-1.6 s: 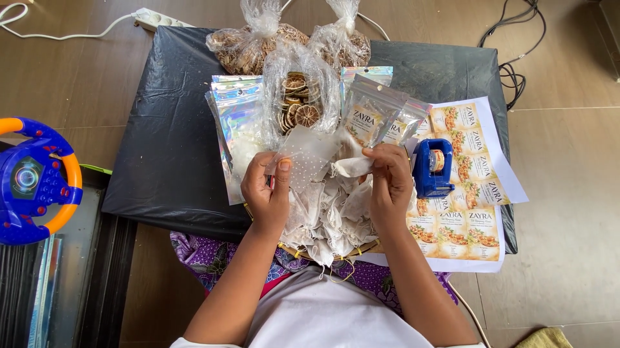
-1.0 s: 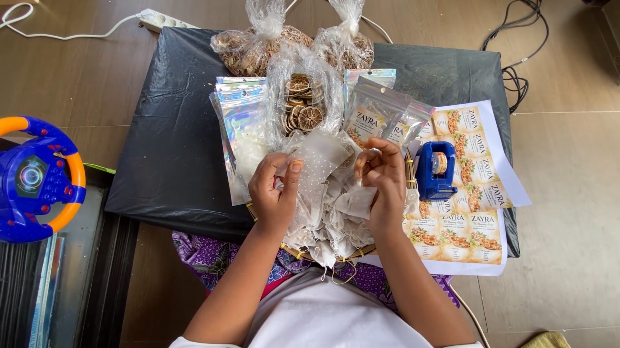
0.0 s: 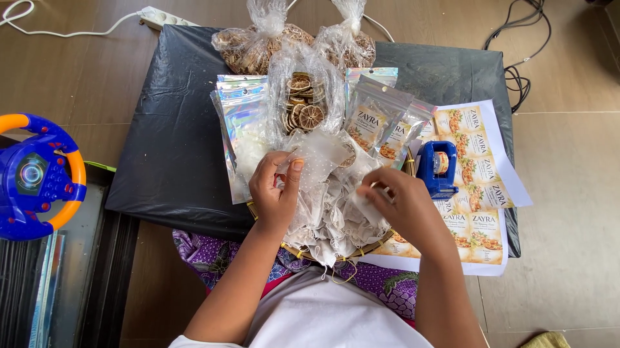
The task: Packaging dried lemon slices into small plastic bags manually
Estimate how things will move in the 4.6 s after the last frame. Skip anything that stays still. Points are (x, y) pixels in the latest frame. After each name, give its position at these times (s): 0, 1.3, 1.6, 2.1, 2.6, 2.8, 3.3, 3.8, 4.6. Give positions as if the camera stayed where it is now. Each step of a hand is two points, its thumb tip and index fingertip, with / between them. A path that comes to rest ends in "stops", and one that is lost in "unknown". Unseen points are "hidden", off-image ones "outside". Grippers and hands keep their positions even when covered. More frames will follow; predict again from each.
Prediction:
small frosted dotted plastic bag: (316, 160) (332, 181) (331, 180) (329, 178) (325, 181) (326, 183) (323, 184) stops
white tea bag sachet: (369, 201) (360, 159) (347, 165) (339, 171) (335, 176) (332, 180) (327, 182) (327, 180) hidden
left hand: (298, 160)/(295, 164) (319, 171)/(320, 174) (321, 169)/(319, 170) (319, 170)/(315, 169) (327, 178)/(321, 171) (330, 181)/(326, 173) (335, 186)/(335, 172) (329, 181)/(326, 168) (330, 183)/(327, 175)
right hand: (363, 193)/(360, 191) (369, 166)/(391, 170) (352, 169)/(375, 167) (350, 171)/(356, 165) (352, 174)/(356, 172) (350, 179)/(349, 176) (343, 182)/(345, 180) (346, 176)/(350, 167) (333, 184)/(335, 183)

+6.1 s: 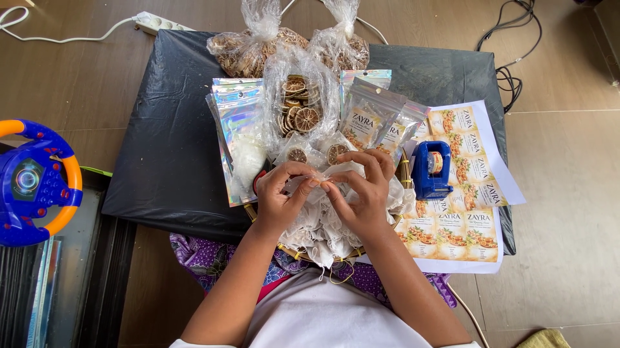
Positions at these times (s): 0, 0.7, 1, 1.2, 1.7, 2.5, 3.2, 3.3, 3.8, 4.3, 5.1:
small frosted dotted plastic bag: (318, 184) (326, 170) (324, 172) (323, 171) (318, 172) (320, 171) (320, 167) (321, 167) (325, 167) (325, 170) (328, 172)
left hand: (316, 175)/(313, 178) (320, 177)/(314, 175) (314, 174)/(307, 174) (308, 173)/(302, 174) (302, 170)/(294, 176) (322, 184)/(314, 171) (322, 182)/(311, 170) (321, 184)/(311, 171) (322, 184)/(313, 171) (316, 177)/(311, 182) (318, 174)/(312, 178)
right hand: (322, 181)/(331, 183) (338, 172)/(342, 173) (333, 175)/(346, 166) (333, 179)/(353, 159) (333, 181)/(351, 158) (332, 181)/(349, 160) (334, 180)/(352, 159) (334, 180)/(351, 161) (338, 178)/(348, 163) (345, 177)/(345, 176) (345, 171)/(344, 166)

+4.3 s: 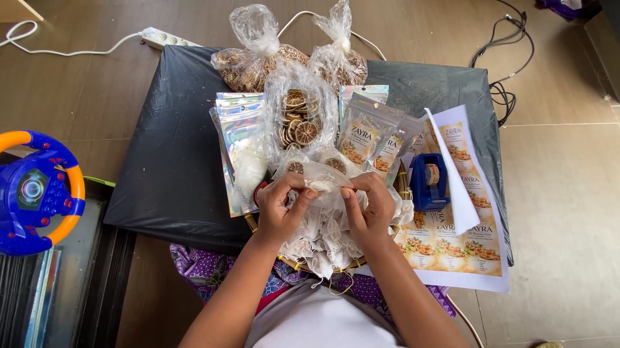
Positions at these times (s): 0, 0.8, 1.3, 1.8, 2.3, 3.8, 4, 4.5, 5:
small frosted dotted plastic bag: (325, 181) (327, 182) (324, 180) (324, 182) (323, 182) (342, 176) (333, 183) (277, 167) (273, 165)
white tea bag sachet: (323, 185) (325, 184) hidden hidden hidden (335, 178) (328, 185) (275, 165) (271, 165)
left hand: (315, 187)/(311, 192) (317, 185)/(312, 188) (319, 184)/(316, 186) (313, 184)/(312, 187) (311, 185)/(310, 187) (319, 193)/(317, 164) (323, 197)/(319, 184) (271, 173)/(271, 163) (264, 173)/(265, 163)
right hand: (344, 187)/(343, 186) (343, 181)/(342, 177) (328, 191)/(328, 178) (325, 191)/(329, 191) (324, 192)/(330, 183) (352, 185)/(348, 180) (340, 190)/(341, 185) (314, 141)/(300, 135) (312, 147)/(305, 130)

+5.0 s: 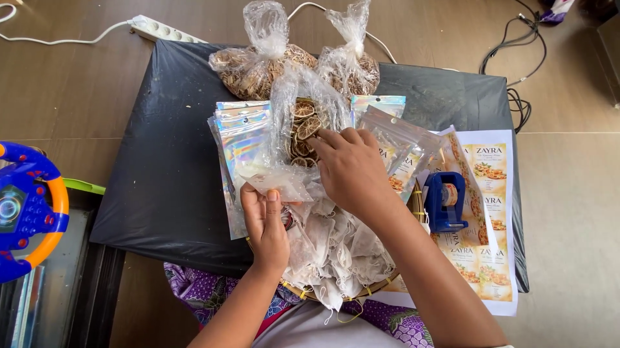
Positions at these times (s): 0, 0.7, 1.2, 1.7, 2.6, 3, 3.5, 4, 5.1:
small frosted dotted plastic bag: (280, 186) (281, 187) (281, 187) (291, 188) (327, 201) (337, 202) (343, 203) (342, 206) (341, 208)
white tea bag sachet: (277, 185) (278, 186) (277, 186) (288, 188) (324, 205) hidden hidden hidden hidden
dried lemon slice: (308, 129) (308, 129) (313, 132) (317, 132) (340, 197) (342, 204) (340, 204) (336, 207) (336, 209)
left hand: (270, 195)/(271, 182) (271, 196)/(270, 184) (269, 195)/(268, 186) (286, 195)/(282, 183) (322, 216)/(319, 186) (327, 215)/(321, 186) (328, 221)/(318, 179) (332, 223)/(321, 178) (329, 211)/(326, 198)
right hand: (322, 165)/(314, 146) (316, 164)/(322, 158) (311, 150)/(313, 139) (328, 134)/(333, 119) (346, 199)/(358, 183) (352, 198)/(355, 195) (349, 199)/(357, 198) (353, 198)/(355, 197) (349, 207)/(365, 191)

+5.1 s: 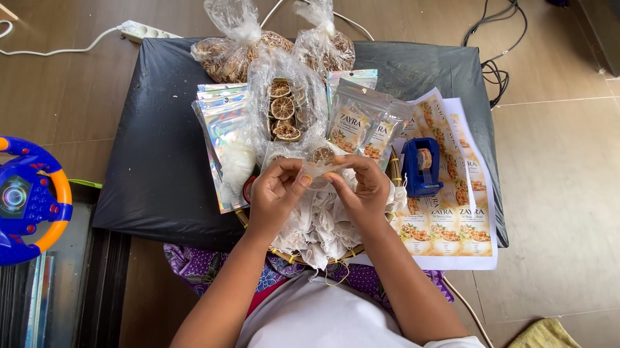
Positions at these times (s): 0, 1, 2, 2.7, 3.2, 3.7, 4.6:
small frosted dotted plastic bag: (319, 174) (313, 178) (306, 177) (309, 181) (313, 181) (315, 159) (307, 175)
white tea bag sachet: hidden hidden hidden hidden hidden (315, 158) (306, 176)
left hand: (307, 177)/(305, 166) (294, 173)/(292, 169) (289, 176)/(284, 182) (286, 173)/(282, 177) (291, 174)/(280, 169) (319, 198)/(303, 156) (298, 178)/(305, 165)
right hand: (327, 173)/(340, 156) (329, 174)/(345, 145) (324, 168)/(327, 163) (330, 171)/(330, 167) (334, 168)/(342, 163) (315, 185)/(314, 181) (312, 183)/(334, 155)

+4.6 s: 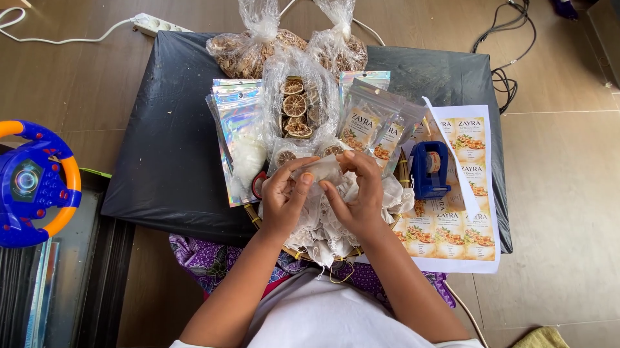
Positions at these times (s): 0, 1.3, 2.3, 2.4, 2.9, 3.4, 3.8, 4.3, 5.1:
left hand: (311, 174)/(318, 161) (311, 187)/(311, 153) (308, 172)/(318, 163) (314, 179)/(319, 160) (318, 179)/(318, 167) (314, 176)/(314, 167) (313, 178)/(313, 166) (318, 177)/(316, 164) (318, 179)/(318, 163)
right hand: (323, 179)/(347, 152) (327, 175)/(323, 173) (329, 177)/(336, 169) (332, 177)/(340, 170) (322, 182)/(335, 164) (324, 181)/(339, 154) (330, 173)/(329, 171) (332, 174)/(330, 167) (332, 173)/(329, 175)

